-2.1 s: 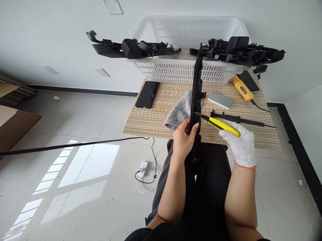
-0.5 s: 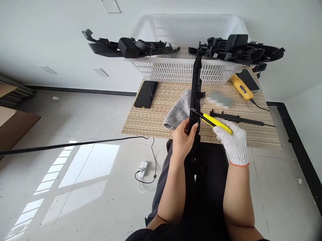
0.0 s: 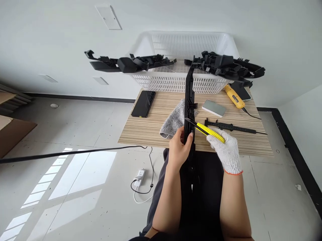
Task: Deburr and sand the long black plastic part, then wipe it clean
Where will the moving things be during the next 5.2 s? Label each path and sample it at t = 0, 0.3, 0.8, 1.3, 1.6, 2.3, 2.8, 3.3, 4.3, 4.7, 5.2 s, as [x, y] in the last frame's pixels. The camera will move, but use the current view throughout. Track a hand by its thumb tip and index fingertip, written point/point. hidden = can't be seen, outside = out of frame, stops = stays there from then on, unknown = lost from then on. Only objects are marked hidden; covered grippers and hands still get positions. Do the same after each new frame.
long black plastic part: [190, 134] [187, 132] [183, 128] [186, 132] [187, 135] [189, 138] [188, 140] stops
yellow and black utility knife: [207, 131] [204, 131] [199, 127] [201, 126] [202, 124] [217, 112] [209, 123] [213, 122] [208, 124] [210, 124] [211, 123]
left hand: [192, 133]/[189, 128] [190, 133]/[188, 127] [186, 131]/[185, 122] [179, 115]/[183, 112] [181, 87]/[182, 93] [193, 105]/[194, 96] [183, 99]/[188, 98] [182, 101]/[185, 96] [178, 98]/[183, 97] [183, 100]/[187, 99] [185, 100]/[187, 97]
right hand: [207, 135]/[209, 130] [204, 134]/[203, 130] [200, 130]/[197, 126] [202, 128]/[198, 127] [202, 126]/[202, 130] [216, 116]/[216, 117] [211, 127]/[210, 128] [213, 129]/[213, 128] [214, 122]/[214, 127] [220, 119]/[218, 126] [219, 120]/[218, 123]

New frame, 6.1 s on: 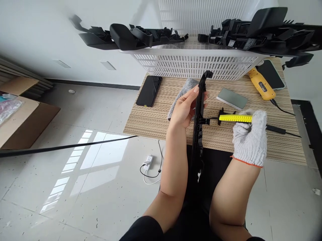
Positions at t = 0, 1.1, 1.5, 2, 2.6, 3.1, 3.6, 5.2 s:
yellow and black utility knife: [232, 118] [230, 117] [228, 116] [230, 110] [230, 111] [231, 116] [232, 116] [235, 115]
left hand: [195, 86]/[198, 81] [198, 88]/[203, 87] [197, 88]/[201, 83] [199, 88]/[204, 88] [198, 87]/[201, 82] [196, 87]/[199, 81] [197, 87]/[199, 80] [194, 90]/[199, 83]
right hand: [254, 110]/[250, 113] [260, 105]/[243, 110] [260, 106]/[245, 109] [262, 108]/[250, 109] [262, 108]/[249, 109] [265, 107]/[248, 109] [265, 108]/[250, 108] [270, 112]/[259, 110]

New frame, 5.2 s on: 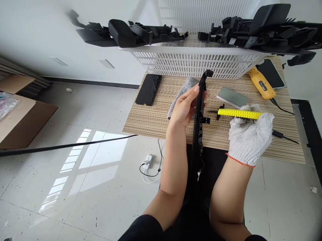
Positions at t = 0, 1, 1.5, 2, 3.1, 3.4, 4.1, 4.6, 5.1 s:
long black plastic part: [197, 137] [196, 139] [195, 140] [196, 145] [197, 148] [194, 139] [194, 134] stops
yellow and black utility knife: [236, 114] [231, 115] [225, 112] [230, 114] [220, 117] [221, 105] [219, 98] stops
gray cloth: [182, 93] [182, 93] [182, 93] [186, 95] [211, 94] [209, 84] stops
left hand: [195, 88]/[199, 82] [198, 88]/[202, 87] [202, 89]/[206, 88] [204, 94]/[207, 92] [204, 94]/[211, 92] [202, 79]/[205, 79] unknown
right hand: [271, 111]/[260, 109] [262, 108]/[251, 109] [258, 103]/[247, 110] [264, 103]/[250, 113] [220, 125]/[225, 117] [222, 112]/[226, 108] [221, 105]/[220, 98] [217, 105]/[221, 99] [220, 100]/[222, 97]

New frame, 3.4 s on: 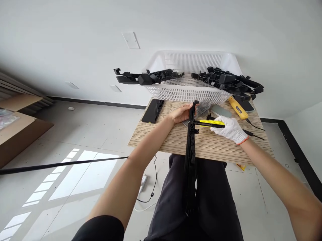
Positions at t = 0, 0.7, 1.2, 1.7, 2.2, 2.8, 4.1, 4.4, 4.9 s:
long black plastic part: [190, 151] [190, 148] [190, 146] stops
yellow and black utility knife: [210, 123] [208, 118] [209, 118] [209, 118] [209, 118] [211, 114] [210, 114] [209, 112] [211, 112]
gray cloth: [201, 110] [201, 110] [201, 110] [201, 110] [200, 109] [195, 107] stops
right hand: [211, 128]/[213, 125] [210, 123]/[209, 118] [207, 123]/[210, 119] [208, 119]/[210, 117] [208, 120]/[210, 118] [209, 116]/[211, 114] stops

